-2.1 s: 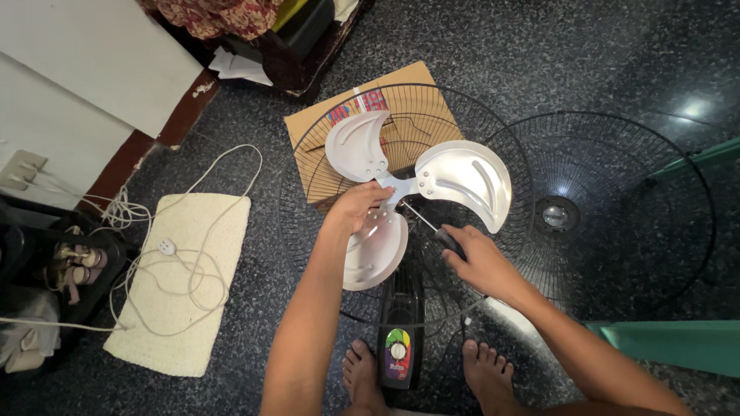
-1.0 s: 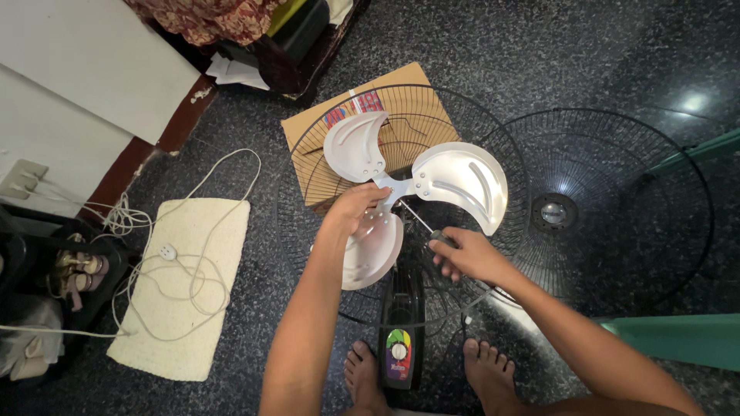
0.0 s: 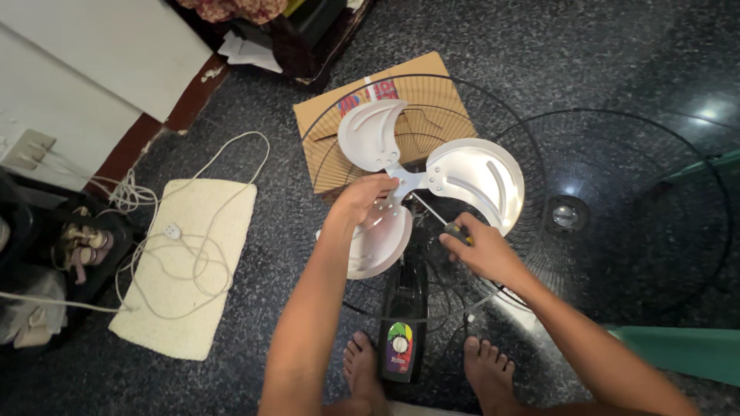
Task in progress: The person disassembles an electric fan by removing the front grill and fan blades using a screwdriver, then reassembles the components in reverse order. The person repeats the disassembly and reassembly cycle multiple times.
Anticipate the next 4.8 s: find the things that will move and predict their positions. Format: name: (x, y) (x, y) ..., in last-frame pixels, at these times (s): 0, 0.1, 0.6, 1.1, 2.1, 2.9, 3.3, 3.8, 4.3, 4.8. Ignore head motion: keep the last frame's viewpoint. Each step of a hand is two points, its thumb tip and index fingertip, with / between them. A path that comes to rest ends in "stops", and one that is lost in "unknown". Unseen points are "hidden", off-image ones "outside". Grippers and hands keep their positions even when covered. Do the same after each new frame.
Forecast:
silver three-blade fan propeller: (408, 181) (408, 183) (407, 183) (405, 183) (405, 179) (419, 141) (558, 94) (637, 138) (572, 195) (562, 203)
black and yellow screwdriver: (450, 228) (450, 229) (447, 231) (446, 230) (450, 228) (442, 243) stops
left hand: (397, 181)/(399, 184) (396, 180)/(399, 183) (394, 181)/(399, 183) (394, 182)/(398, 184) (393, 179)/(398, 181) (407, 141)/(411, 145) (493, 152)/(493, 135) (411, 172)/(401, 156) (413, 181)/(404, 175) (408, 181)/(400, 178)
right hand: (445, 239)/(454, 239) (447, 235)/(448, 242) (442, 239)/(450, 241) (442, 240)/(455, 237) (445, 239)/(438, 213) (470, 222)/(451, 213) (605, 194)/(614, 172) (652, 216)/(673, 201) (593, 250)/(601, 239) (586, 254)/(606, 244)

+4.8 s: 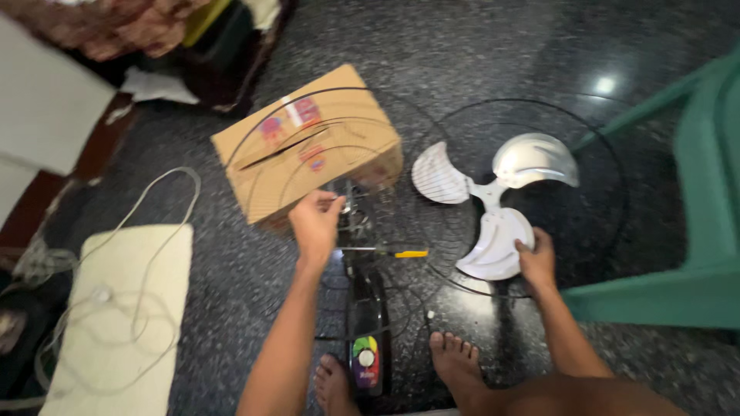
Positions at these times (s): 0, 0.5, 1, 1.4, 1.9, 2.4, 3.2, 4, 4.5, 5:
silver three-blade fan propeller: (490, 193) (477, 200) (477, 200) (477, 200) (477, 200) (477, 200) (477, 200) (494, 196) (504, 185) (565, 82)
left hand: (341, 198)/(333, 197) (335, 203)/(317, 199) (340, 213)/(326, 206) (339, 211)/(330, 205) (341, 211)/(332, 208) (332, 212)/(328, 201) (333, 203)/(330, 195) (440, 192)/(432, 176) (479, 203)/(480, 195) (465, 194)/(470, 187)
right hand: (518, 236)/(532, 223) (352, 214)/(341, 192) (333, 206)/(332, 197) (333, 211)/(333, 200) (336, 210)/(332, 201) (337, 208)/(339, 200) (341, 204)/(342, 200) (523, 237)/(539, 231) (551, 215)/(547, 205) (651, 191)/(662, 162)

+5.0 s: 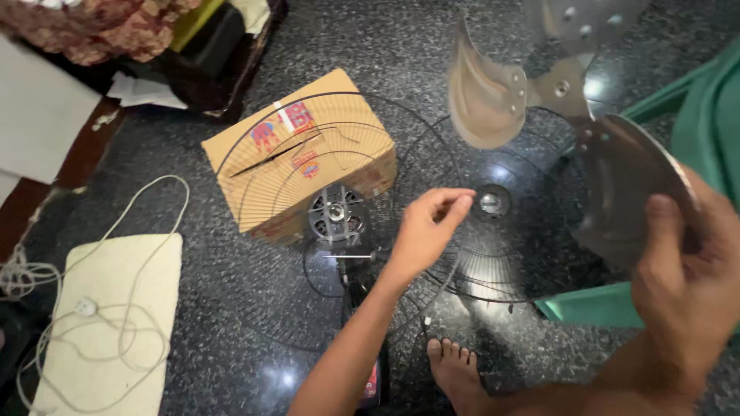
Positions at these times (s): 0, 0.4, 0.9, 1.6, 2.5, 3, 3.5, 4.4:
silver three-blade fan propeller: (562, 89) (380, 153) (302, 198) (330, 201) (337, 205) stops
left hand: (464, 200)/(468, 193) (368, 180)/(378, 161) (298, 205)/(305, 204) (316, 207)/(321, 207) (324, 207)/(331, 208) (326, 205)/(329, 209) (328, 208)/(327, 213) (331, 209)/(330, 211)
right hand: (651, 196)/(660, 167) (468, 219)/(460, 203) (366, 243)/(360, 224) (336, 214)/(333, 214) (343, 216)/(340, 221) (342, 215)/(342, 218) (345, 214)/(340, 216) (386, 269)/(381, 250)

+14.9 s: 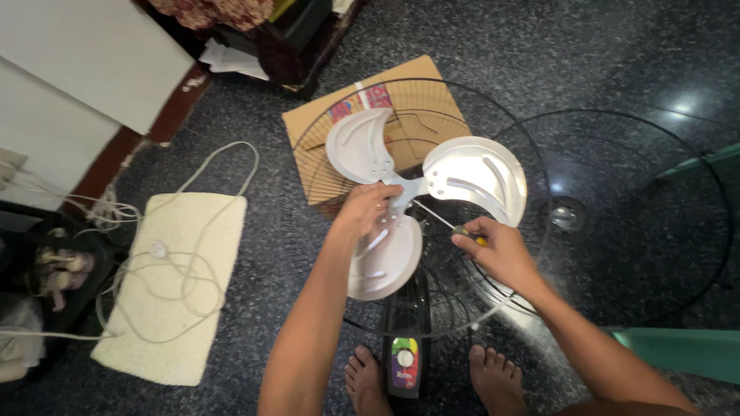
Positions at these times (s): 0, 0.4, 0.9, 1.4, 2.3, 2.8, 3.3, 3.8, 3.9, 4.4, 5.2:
black and yellow screwdriver: (458, 231) (461, 230) (466, 245) (469, 254) (464, 276) (462, 254) (434, 272) (467, 237) (469, 234) (463, 230) (457, 230)
right hand: (456, 238)/(462, 235) (459, 238)/(464, 236) (464, 256)/(469, 231) (465, 263)/(467, 246) (473, 289)/(461, 266) (464, 269)/(459, 244) (444, 282)/(431, 264) (472, 251)/(468, 228) (471, 246)/(466, 222) (463, 244)/(457, 222) (460, 236)/(452, 219)

